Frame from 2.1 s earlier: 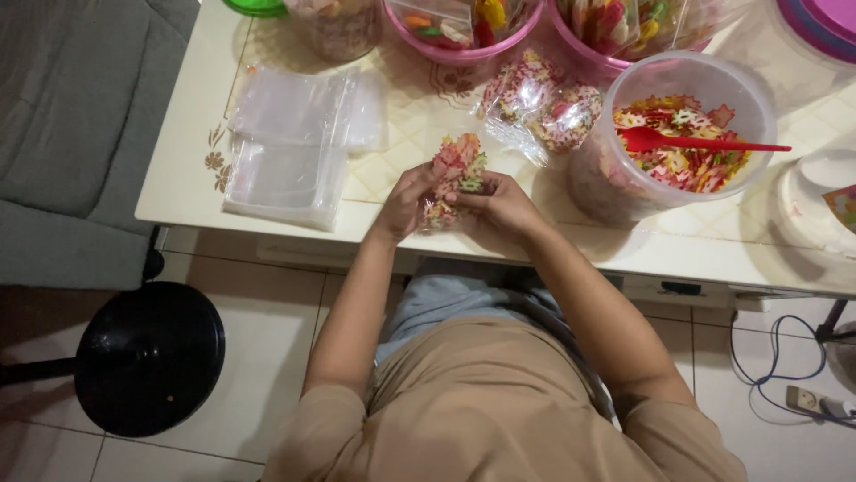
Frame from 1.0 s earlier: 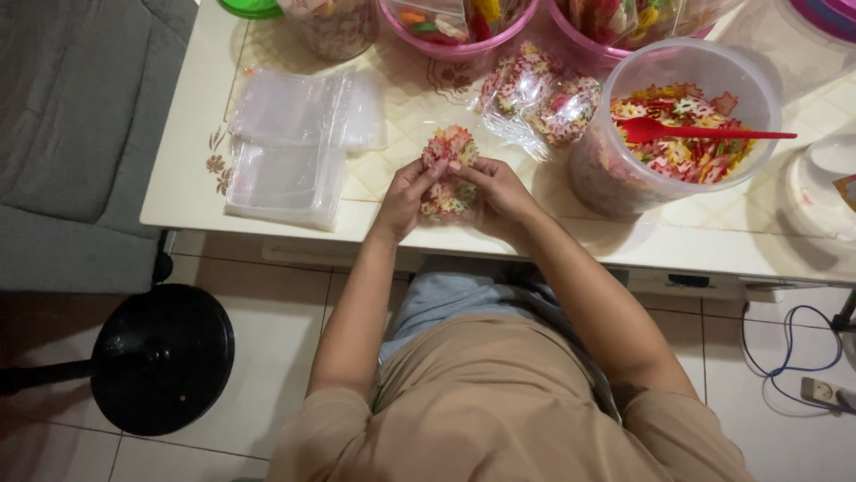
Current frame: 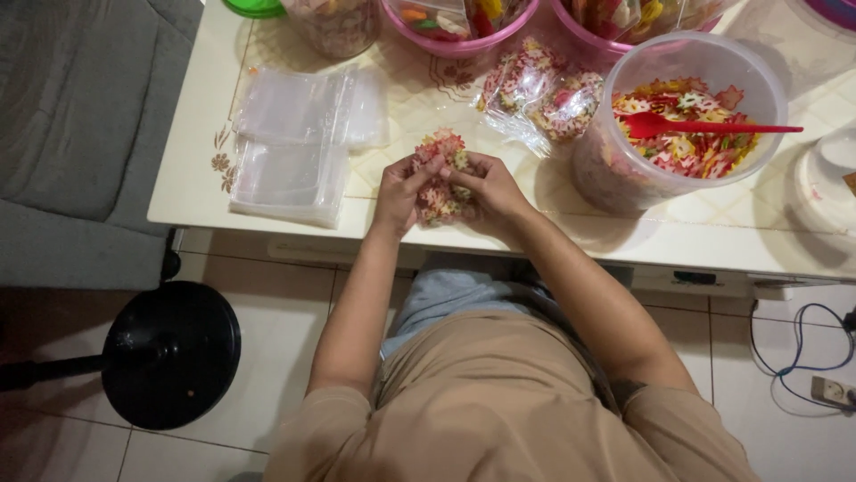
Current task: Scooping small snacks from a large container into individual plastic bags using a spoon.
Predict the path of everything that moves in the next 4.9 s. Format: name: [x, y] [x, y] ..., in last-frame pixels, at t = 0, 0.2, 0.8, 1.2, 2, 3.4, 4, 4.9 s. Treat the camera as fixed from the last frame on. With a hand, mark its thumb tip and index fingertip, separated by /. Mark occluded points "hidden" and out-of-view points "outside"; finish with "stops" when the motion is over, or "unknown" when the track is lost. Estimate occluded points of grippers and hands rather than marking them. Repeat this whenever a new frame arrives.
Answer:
clear bag filled with colorful snacks: [441, 179] [441, 180] [445, 189] [445, 198] [445, 205] stops
left hand: [442, 159]/[435, 166] [435, 155]/[433, 163] [428, 154]/[430, 152] [428, 149]/[431, 150] [435, 157]/[437, 156] [443, 160]/[436, 157] [444, 161]/[439, 158] [424, 154]/[432, 160]
right hand: [443, 172]/[447, 170] [437, 174]/[447, 174] [452, 145]/[452, 145] [456, 144]/[456, 147] [437, 155]/[443, 155] [440, 164]/[444, 160] [437, 166]/[438, 162] [451, 153]/[451, 162]

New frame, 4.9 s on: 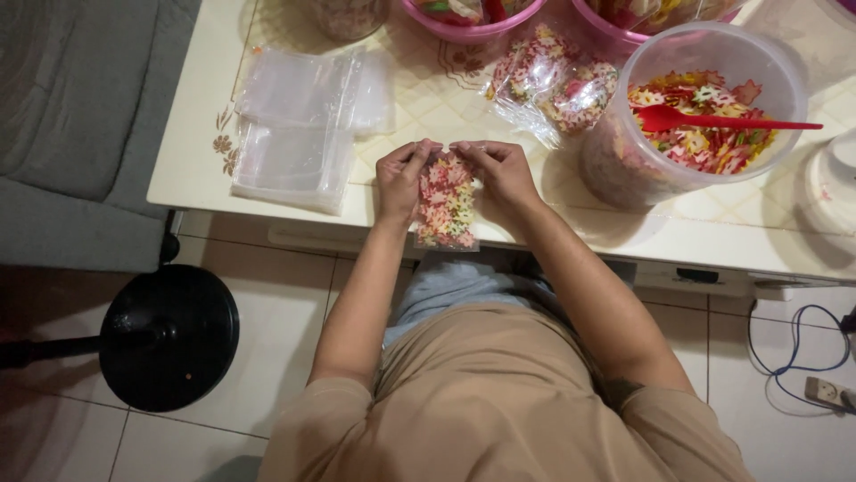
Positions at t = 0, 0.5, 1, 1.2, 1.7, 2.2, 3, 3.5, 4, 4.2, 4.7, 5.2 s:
clear bag filled with colorful snacks: [445, 198] [442, 200] [450, 198] [452, 201] [476, 148] [480, 160] [479, 180] [479, 174] [483, 165] [489, 169] [477, 195] [484, 159]
clear tub of colorful flower-shaped snacks: [697, 116] [697, 116] [697, 116] [697, 116] [697, 116] [697, 116] [697, 116] [697, 116] [697, 116] [697, 116] [697, 116] [740, 122]
left hand: [428, 141]/[436, 148] [444, 146]/[439, 153] [431, 140]/[436, 152] [427, 142]/[433, 153] [412, 161]/[413, 142] [480, 197]/[476, 176] [436, 143]/[454, 119] [382, 143]/[454, 135] [380, 155]/[453, 147] [444, 185]/[461, 163] [474, 206]/[475, 179] [472, 150]/[473, 137]
right hand: [456, 141]/[455, 151] [463, 144]/[460, 155] [469, 141]/[466, 161] [468, 139]/[466, 163] [502, 161]/[513, 166] [495, 168]/[504, 131] [489, 172]/[490, 191] [493, 165]/[486, 171] [487, 155]/[488, 163] [494, 160]/[495, 163] [531, 140]/[522, 180] [580, 110]/[650, 88]

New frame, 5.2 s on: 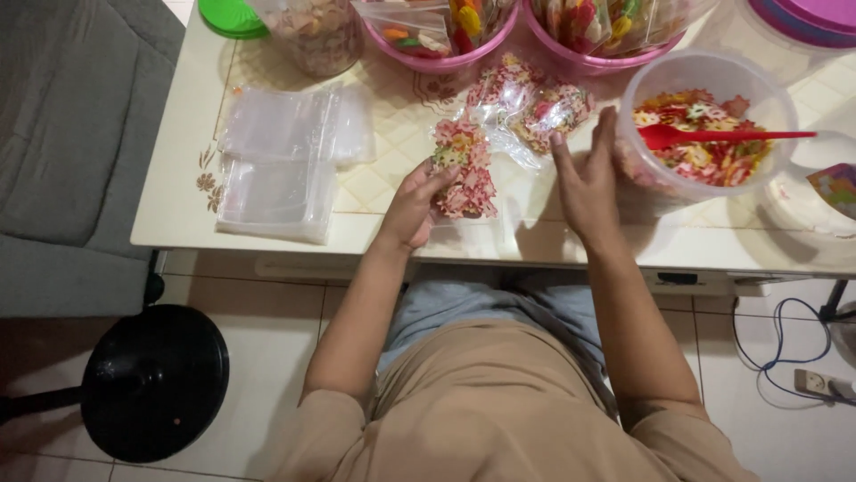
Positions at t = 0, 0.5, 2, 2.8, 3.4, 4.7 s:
clear bag filled with colorful snacks: [463, 181] [504, 152] [528, 104] stops
clear tub of colorful flower-shaped snacks: [695, 139] [715, 136] stops
left hand: [451, 173]/[451, 161] [494, 134]/[497, 126] [464, 151]/[472, 123] [457, 143]/[463, 117] [460, 145]/[462, 117] [309, 182]/[298, 176]
right hand: [550, 133]/[612, 110] [525, 170]/[527, 161] [558, 243]/[566, 252] [622, 300]/[623, 303] [605, 377]/[599, 381] [432, 222]/[437, 228]

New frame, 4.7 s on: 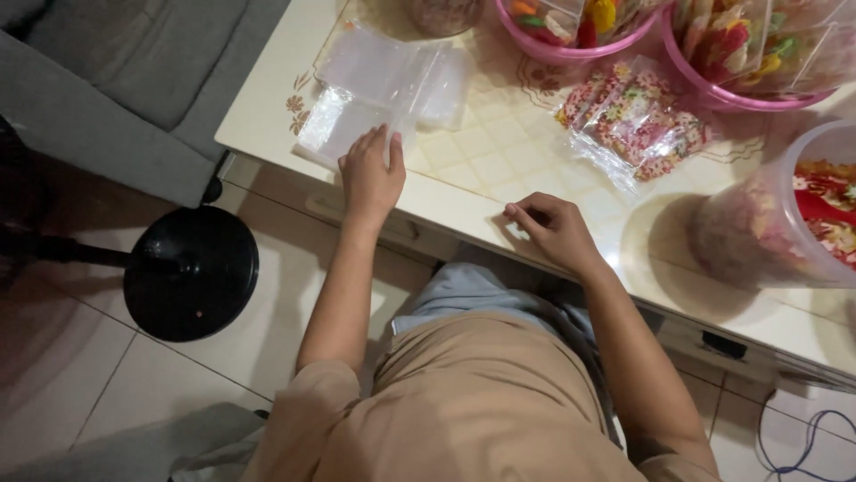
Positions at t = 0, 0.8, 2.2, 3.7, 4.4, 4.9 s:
empty clear plastic bag: [345, 131] [392, 133] [573, 184] [576, 170] [608, 126] [626, 130]
left hand: [399, 138]/[388, 130] [414, 142]/[423, 124] [578, 228]/[593, 146] [587, 181]/[611, 124] [614, 147]/[654, 78] [646, 152]/[666, 77]
right hand: [507, 211]/[509, 219] [533, 203]/[532, 208] [575, 188]/[605, 196] [581, 172]/[593, 152] [621, 136]/[632, 118] [636, 138]/[642, 123]

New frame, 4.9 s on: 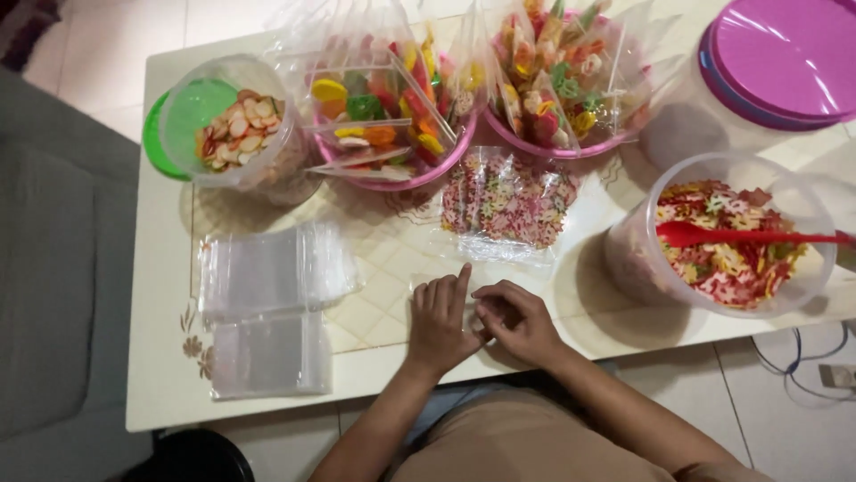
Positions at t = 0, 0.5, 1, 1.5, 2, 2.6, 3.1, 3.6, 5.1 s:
clear tub of colorful flower-shaped snacks: [720, 238] [720, 238] [720, 238] [720, 238] [720, 238] [720, 238] [720, 238] [637, 258] [639, 277]
red plastic spoon: [733, 236] [733, 236] [733, 236] [733, 236] [712, 229] [728, 187] [685, 215] [617, 233] [541, 238]
empty clear plastic bag: [465, 308] [456, 308] [443, 295] [432, 276] [502, 293] [480, 291] [459, 280] [463, 292] [469, 292]
left hand: [491, 317]/[470, 262] [484, 327]/[453, 259] [463, 314]/[435, 255] [462, 290]/[410, 231] [526, 317]/[501, 249] [504, 313]/[464, 249] [485, 306]/[454, 228] [494, 309]/[449, 239] [498, 297]/[458, 239]
right hand: [476, 313]/[474, 299] [468, 307]/[463, 294] [463, 298]/[462, 276] [689, 275]/[698, 260] [726, 244]/[738, 230] [753, 200]/[743, 189] [706, 228]/[701, 205] [634, 244]/[628, 225] [557, 241]/[554, 225]

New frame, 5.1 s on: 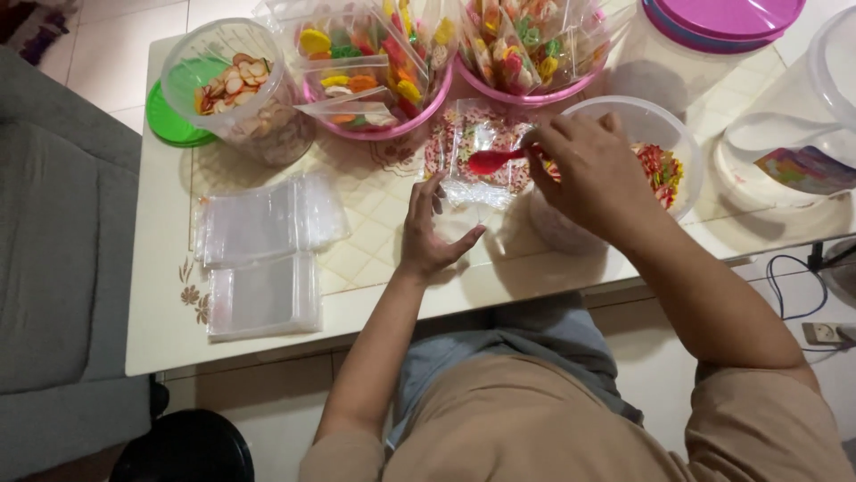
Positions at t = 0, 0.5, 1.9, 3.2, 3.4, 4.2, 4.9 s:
red plastic spoon: [519, 154] [594, 152] [591, 164] [608, 155] [600, 167] [597, 153] [599, 153]
right hand: [535, 159]/[531, 142] [594, 165]/[601, 158] [615, 160]/[615, 152] [628, 165]/[626, 144] [615, 164]/[610, 153] [614, 151]/[617, 141] [616, 152]/[620, 144]

